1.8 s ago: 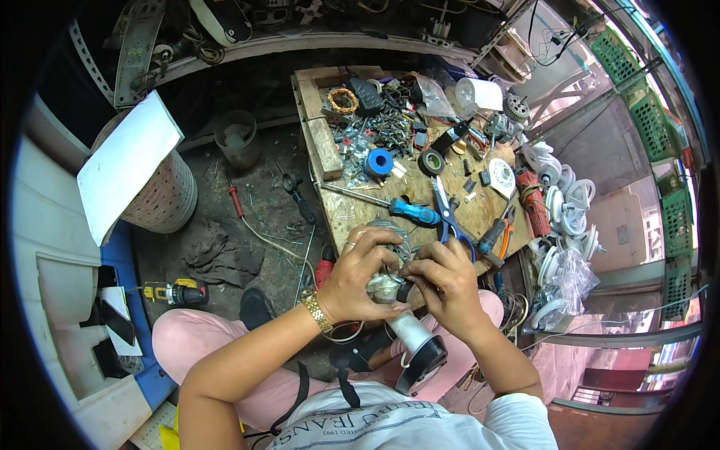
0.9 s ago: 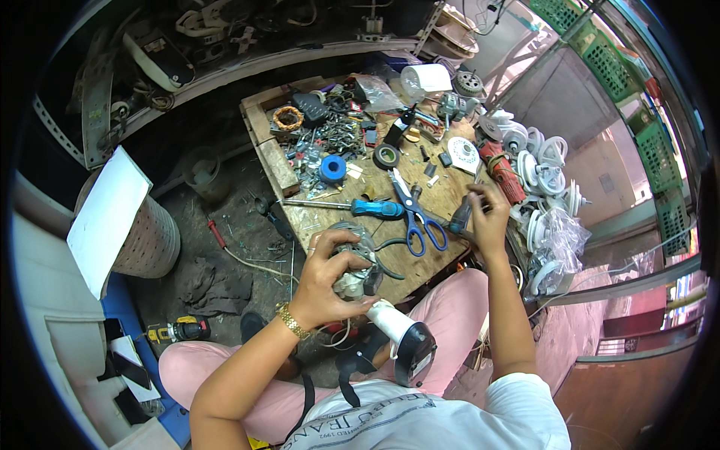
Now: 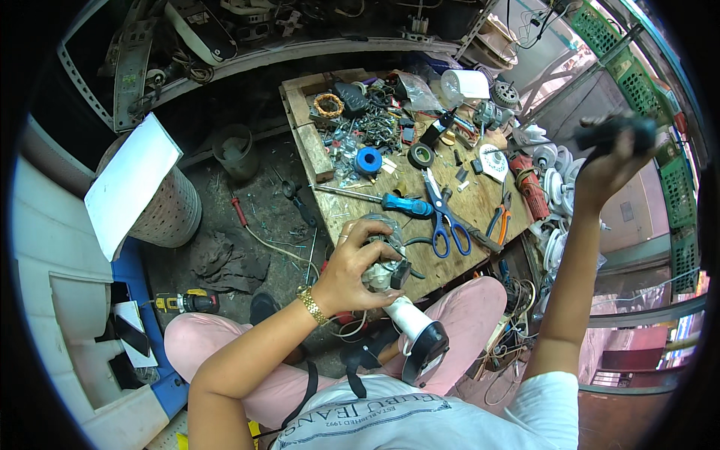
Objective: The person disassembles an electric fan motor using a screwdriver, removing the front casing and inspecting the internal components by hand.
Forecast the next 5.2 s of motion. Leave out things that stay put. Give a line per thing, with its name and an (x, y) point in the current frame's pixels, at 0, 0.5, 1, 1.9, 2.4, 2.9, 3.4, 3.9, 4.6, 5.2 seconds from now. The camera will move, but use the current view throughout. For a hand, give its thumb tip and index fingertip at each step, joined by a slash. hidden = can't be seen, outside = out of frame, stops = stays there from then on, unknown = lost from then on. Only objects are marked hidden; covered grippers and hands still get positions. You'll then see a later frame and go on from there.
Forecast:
long screwdriver with dark handle: (602, 135) (459, 101) (452, 106) (442, 104) (433, 104) (426, 106) (421, 104) (434, 108) (433, 109) (421, 107)
right hand: (623, 126)/(631, 111) outside (483, 2)/outside (416, 16)/(432, 31) (414, 26)/(417, 29) (396, 9)/(406, 21) (398, 16)/(414, 39) (420, 34)/(423, 42) (398, 19)/(403, 26) (396, 22)/(410, 26)

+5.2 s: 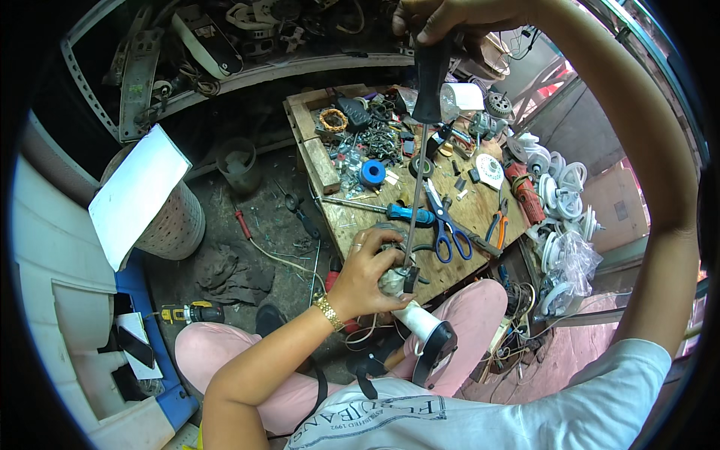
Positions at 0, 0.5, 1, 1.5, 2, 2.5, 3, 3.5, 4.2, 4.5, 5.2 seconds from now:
electric fan with exposed motor, white stand and cord: hidden (398, 289) (396, 287) (390, 283) (383, 275) (378, 272) (383, 275) (359, 264) (329, 266) (346, 294) (334, 293)
long screwdriver with dark handle: (425, 124) (418, 123) (423, 124) (422, 124) (503, 238) (481, 229) stops
right hand: (403, 46)/(414, 48) (398, 48)/(402, 44) (403, 51)/(418, 56) (427, 48)/(446, 43) (514, 266)/(520, 251) (486, 255)/(500, 241) (390, 322)/(399, 298) (355, 347)/(389, 299) (416, 316)/(435, 289) (429, 321)/(438, 311) (425, 322)/(432, 319)

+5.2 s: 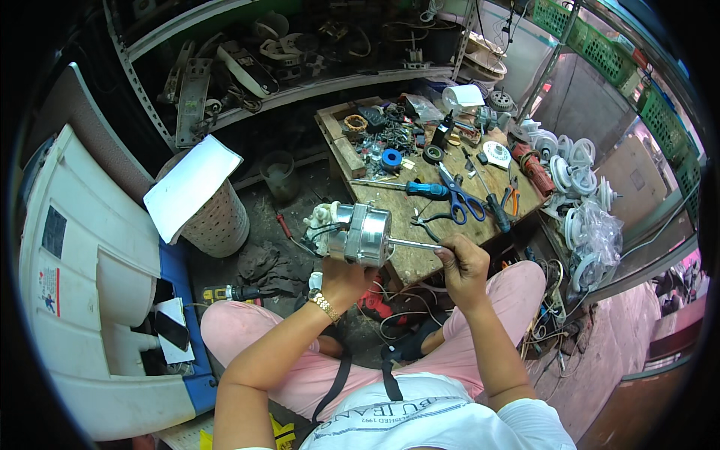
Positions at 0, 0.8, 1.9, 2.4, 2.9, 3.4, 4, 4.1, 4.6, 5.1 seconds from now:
electric fan with exposed motor, white stand and cord: (360, 238) (397, 236) (304, 190) (269, 176) (257, 160) (256, 176) (265, 195) (261, 193) (265, 190) (275, 188)
left hand: (377, 267)/(373, 243) (389, 274)/(381, 265) (330, 237)/(337, 231) (276, 197)/(300, 192) (257, 183)/(283, 174) (262, 200)/(277, 195) (269, 207)/(284, 199) (265, 209)/(279, 202) (268, 213)/(283, 204) (278, 210)/(290, 202)
right hand: (436, 248)/(443, 248) (402, 259)/(412, 232) (348, 298)/(345, 289) (473, 296)/(473, 289) (583, 257)/(578, 260) (612, 303)/(609, 297) (530, 347)/(532, 349) (509, 343)/(509, 347) (456, 334)/(458, 333) (456, 333)/(458, 335)

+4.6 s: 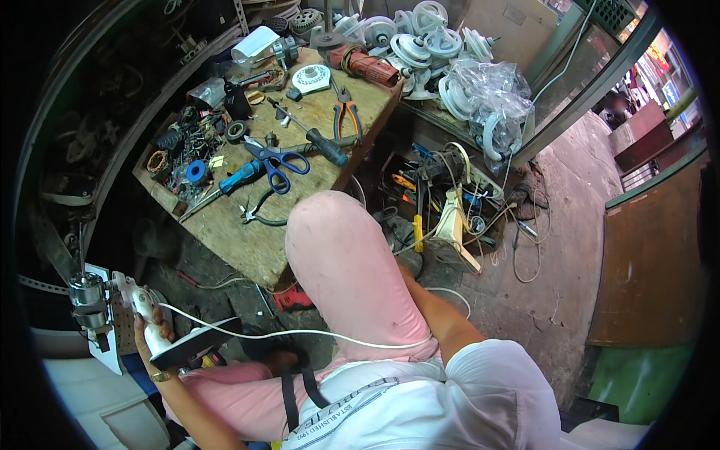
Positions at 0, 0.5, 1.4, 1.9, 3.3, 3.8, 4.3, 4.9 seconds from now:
electric fan with exposed motor, white stand and cord: (122, 297) (126, 289) (133, 276) (141, 255) (164, 250) (159, 259) (151, 276) (152, 300)
left hand: (134, 314)/(143, 292) (138, 306)/(147, 285) (152, 294)/(160, 279) (160, 274)/(176, 281) (206, 288)/(220, 294) (211, 299)/(226, 302) (197, 317)/(217, 315) (186, 342)/(209, 316)
right hand: (396, 271)/(398, 268) (395, 270)/(400, 269) (478, 181)/(484, 183) (478, 182)/(481, 184) (199, 155)/(195, 145) (169, 187)/(186, 186) (148, 199)/(164, 197) (247, 342)/(249, 338)

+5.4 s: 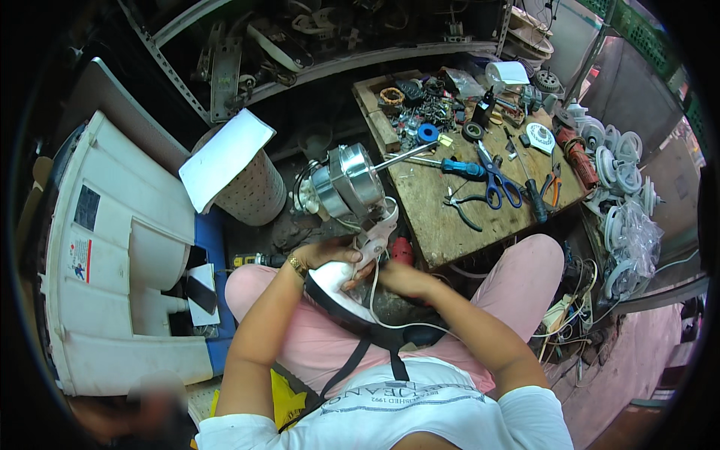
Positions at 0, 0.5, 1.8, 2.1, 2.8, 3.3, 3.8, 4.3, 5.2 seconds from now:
electric fan with exposed motor, white stand and cord: (356, 202) (352, 200) (366, 207) (359, 210) (364, 215) (359, 213) (352, 215) (344, 212) (366, 218)
left hand: (358, 260)/(372, 259) (355, 260)/(377, 250) (365, 259)/(376, 231) (360, 263)/(371, 235) (362, 273)/(372, 245) (359, 271)/(367, 244) (354, 260)/(374, 248) (359, 263)/(379, 246) (369, 273)/(373, 276)
right hand: (373, 275)/(368, 273) (413, 141)/(421, 135) (343, 284)/(355, 296) (412, 204)/(403, 218) (406, 130)/(416, 155) (400, 123)/(421, 150) (555, 173)/(542, 174) (581, 194)/(580, 190) (446, 139)/(435, 133)

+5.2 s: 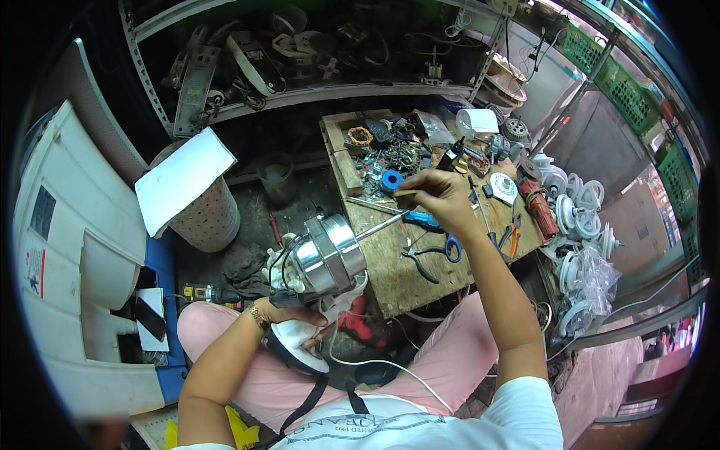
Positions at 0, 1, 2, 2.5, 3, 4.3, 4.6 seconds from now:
electric fan with exposed motor, white stand and cord: (324, 268) (334, 263) (341, 258) (341, 256) (341, 253) (347, 262) (353, 263)
small piece of sandpaper: (405, 192) (412, 243) (393, 244) (399, 244) (396, 243) (415, 253) (403, 253)
left hand: (326, 325)/(329, 326) (331, 327)/(333, 329) (337, 316)/(345, 312) (336, 320)/(344, 307) (335, 322)/(346, 309) (337, 320)/(335, 291) (343, 320)/(347, 291)
right hand: (415, 195)/(404, 188) (417, 247)/(414, 242) (398, 250)/(395, 244) (404, 253)/(402, 247) (399, 249)/(398, 246) (421, 262)/(421, 260) (408, 256)/(408, 254)

